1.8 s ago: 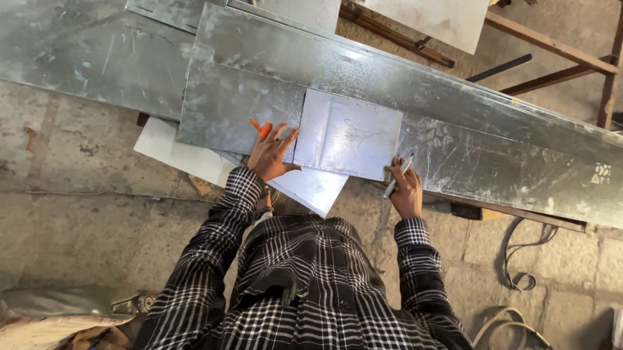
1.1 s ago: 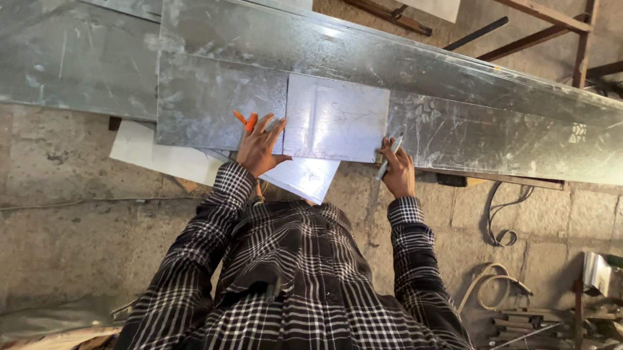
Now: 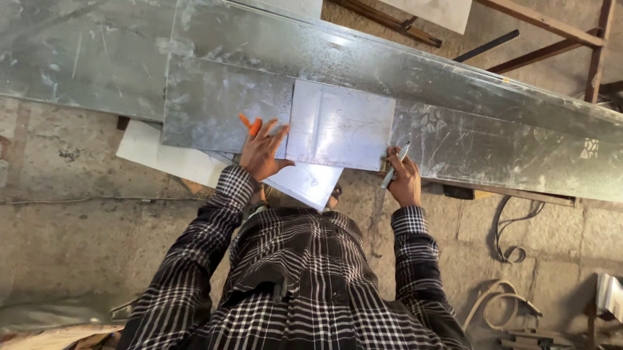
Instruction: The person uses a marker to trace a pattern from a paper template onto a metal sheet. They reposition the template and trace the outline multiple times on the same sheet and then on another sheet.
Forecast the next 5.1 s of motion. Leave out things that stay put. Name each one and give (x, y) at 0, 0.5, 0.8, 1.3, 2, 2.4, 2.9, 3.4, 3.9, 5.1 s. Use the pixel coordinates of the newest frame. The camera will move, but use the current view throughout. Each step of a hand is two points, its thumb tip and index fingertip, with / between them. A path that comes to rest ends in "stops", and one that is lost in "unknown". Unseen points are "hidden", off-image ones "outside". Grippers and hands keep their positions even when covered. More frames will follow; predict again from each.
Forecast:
rectangular pale template: (341, 125) (293, 114) (291, 112) (292, 111) (289, 111) (289, 110) (290, 108) (291, 105) (299, 113) (342, 118)
grey marker pen: (394, 166) (390, 117) (370, 105) (367, 112) (370, 123) (364, 150) (366, 150) (369, 154) (364, 155) (395, 156)
orange marker cap: (251, 125) (261, 115) (260, 117) (262, 116) (260, 117) (262, 116) (263, 115) (264, 113) (254, 113) (252, 114)
left hand: (293, 166)/(285, 124) (312, 149)/(314, 111) (313, 149)/(315, 111) (313, 148)/(317, 110) (311, 147)/(315, 109) (312, 147)/(316, 110) (313, 146)/(316, 108) (314, 144)/(317, 107) (310, 145)/(311, 108) (287, 154)/(288, 113)
right hand: (379, 173)/(388, 153) (378, 109)/(377, 105) (362, 102)/(364, 96) (360, 108)/(360, 107) (359, 121)/(360, 115) (358, 145)/(358, 138) (359, 147)/(360, 139) (361, 151)/(359, 146) (350, 166)/(359, 144) (381, 164)/(388, 148)

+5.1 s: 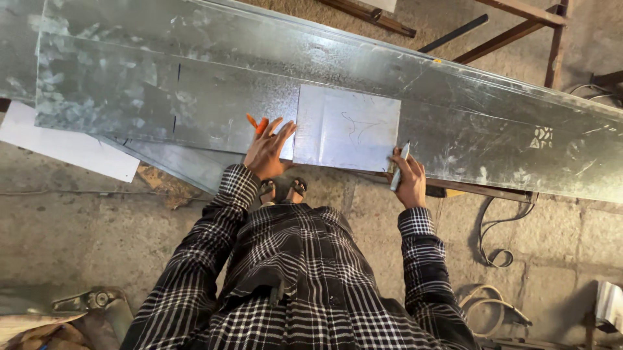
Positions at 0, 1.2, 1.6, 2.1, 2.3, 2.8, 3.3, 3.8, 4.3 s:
rectangular pale template: (347, 128) (342, 128) (327, 119) (310, 118) (308, 118) (306, 114) stops
grey marker pen: (400, 166) (398, 170) (396, 155) (388, 109) (387, 108) (391, 126) (382, 151) (392, 154) (381, 153)
orange marker cap: (258, 124) (253, 124) (228, 121) (277, 113) (277, 114) (275, 111) (277, 112) stops
left hand: (291, 164)/(293, 124) (287, 165)/(288, 126) (280, 159)/(275, 112) (324, 149)/(333, 112) (323, 149)/(331, 113) (322, 147)/(329, 113) (323, 147)/(331, 112) stops
right hand: (386, 174)/(392, 158) (384, 178)/(391, 160) (386, 161)/(396, 140) (381, 104)/(384, 102) (380, 101)/(383, 100) (383, 120)/(383, 119) (376, 144)/(377, 144) (382, 147)/(383, 146) (374, 150)/(377, 144)

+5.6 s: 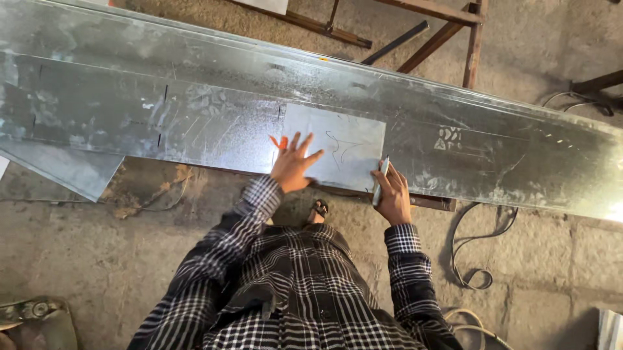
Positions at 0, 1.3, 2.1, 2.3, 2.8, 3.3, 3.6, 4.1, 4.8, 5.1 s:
rectangular pale template: (333, 148) (336, 144) (334, 142) (331, 138) (325, 148) (321, 146) (321, 146) (320, 144) (313, 143) (315, 148)
grey marker pen: (381, 180) (390, 178) (387, 175) (388, 171) (402, 147) (395, 134) (399, 147) (395, 176) (397, 177) (377, 177)
orange marker cap: (279, 143) (253, 143) (249, 140) (245, 141) (296, 143) (296, 146) (296, 146) (295, 144) (288, 142) (268, 141)
left hand: (306, 182)/(322, 149) (286, 180)/(281, 137) (282, 177)/(279, 135) (279, 177)/(279, 136) (335, 179)/(340, 144) (337, 178)/(344, 145) (338, 177)/(344, 144) (338, 176)/(343, 143) (330, 172)/(335, 141) (312, 173)/(314, 142)
right hand: (371, 188)/(374, 171) (374, 186)/(382, 167) (371, 185)/(381, 164) (370, 183)/(381, 160) (399, 142)/(399, 136) (386, 130)/(389, 126) (389, 144)/(391, 141) (388, 173)/(387, 167) (389, 174)/(389, 166) (366, 182)/(371, 162)

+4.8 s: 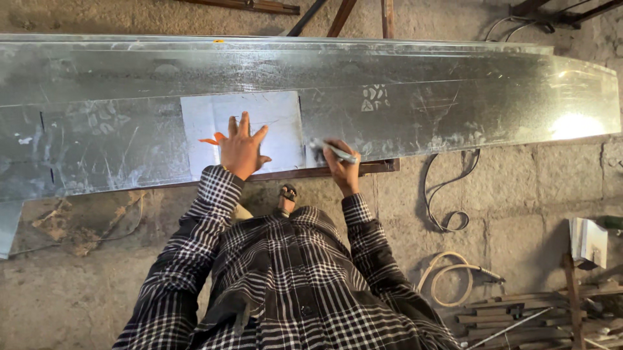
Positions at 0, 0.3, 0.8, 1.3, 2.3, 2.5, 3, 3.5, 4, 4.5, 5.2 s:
rectangular pale template: (242, 134) (245, 139) (303, 148) (310, 148) (296, 140) (297, 140) (299, 139) (294, 134) stops
grey marker pen: (336, 151) (315, 154) (364, 171) (370, 170) (368, 162) (368, 159) (368, 160) (395, 122) (370, 108) (378, 122) (377, 153)
orange marker cap: (214, 139) (192, 143) (274, 150) (221, 170) (208, 164) (209, 163) (212, 162) (236, 145) (262, 141) stops
left hand: (269, 160)/(266, 127) (251, 165)/(244, 133) (327, 176)/(326, 147) (277, 193)/(266, 153) (258, 189)/(243, 151) (258, 188)/(242, 149) (259, 188)/(243, 149) (293, 172)/(282, 134) (318, 163)/(314, 129) stops
right hand: (326, 149)/(325, 140) (306, 162)/(306, 141) (350, 188)/(354, 161) (356, 194)/(363, 166) (355, 175)/(357, 141) (356, 174)/(357, 144) (355, 175)/(357, 140) (394, 121)/(386, 113) (361, 105)/(363, 101) (369, 121)/(370, 118) (367, 151)/(368, 146)

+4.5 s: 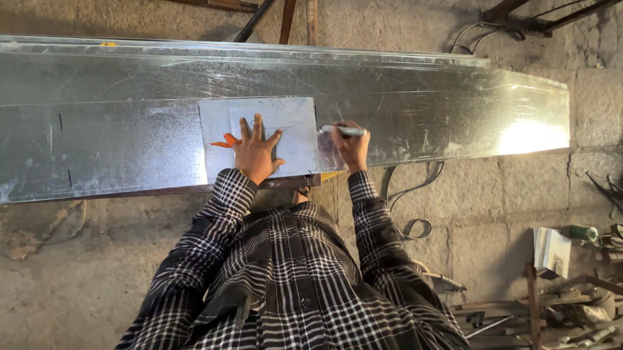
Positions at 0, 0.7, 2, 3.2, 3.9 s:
rectangular pale template: (259, 139) (258, 138) (234, 139) (276, 141) (275, 126)
grey marker pen: (343, 130) (340, 161) (326, 171) (333, 167) (339, 154)
orange marker cap: (226, 141) (225, 141) (166, 195) (237, 141) (174, 134)
long galvanized metal strip: (248, 139) (248, 139) (220, 140) (71, 139) (71, 139)
left hand: (283, 164)/(280, 131) (282, 164)/(280, 132) (144, 178)/(135, 180) (285, 166)/(276, 135) (225, 173)/(210, 128)
right hand: (333, 129)/(334, 126) (330, 158)/(331, 153) (327, 168)/(323, 164) (319, 180)/(327, 161) (327, 163)/(336, 137)

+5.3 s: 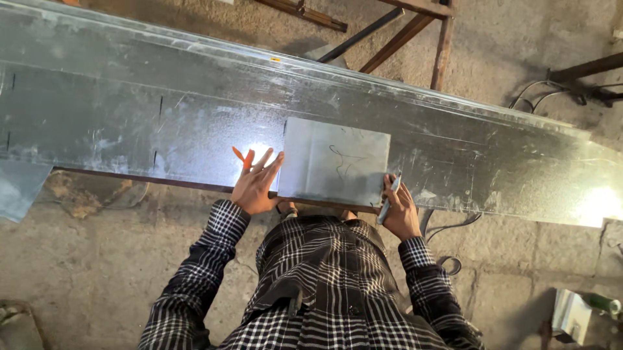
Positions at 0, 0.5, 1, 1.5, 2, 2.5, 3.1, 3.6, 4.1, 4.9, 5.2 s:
rectangular pale template: (335, 161) (335, 155) (337, 155) (329, 152) (322, 151) (321, 150) (322, 149) (322, 148) (313, 150) (349, 158) (349, 156)
grey marker pen: (389, 197) (391, 193) (391, 194) (422, 174) (400, 144) (399, 142) (400, 188) (394, 191) (410, 186) (404, 196) (403, 195)
orange marker cap: (244, 157) (247, 155) (250, 153) (259, 149) (299, 149) (297, 147) (299, 147) (300, 147) (276, 148) (261, 156) (260, 152)
left hand: (283, 200)/(281, 155) (283, 193)/(278, 150) (284, 189)/(280, 147) (304, 192)/(304, 147) (342, 187)/(349, 153) (341, 186)/(348, 152) (343, 186)/(350, 152) (344, 186)/(351, 152) (329, 174)/(327, 144) (307, 191)/(305, 149) (295, 189)/(296, 149)
right hand: (371, 208)/(385, 179) (374, 205)/(386, 172) (375, 204)/(386, 173) (415, 172)/(412, 160) (393, 139)/(394, 137) (391, 137)/(393, 133) (393, 182)/(393, 177) (386, 188)/(388, 183) (401, 177)/(409, 160) (387, 205)/(397, 185) (386, 203)/(397, 183)

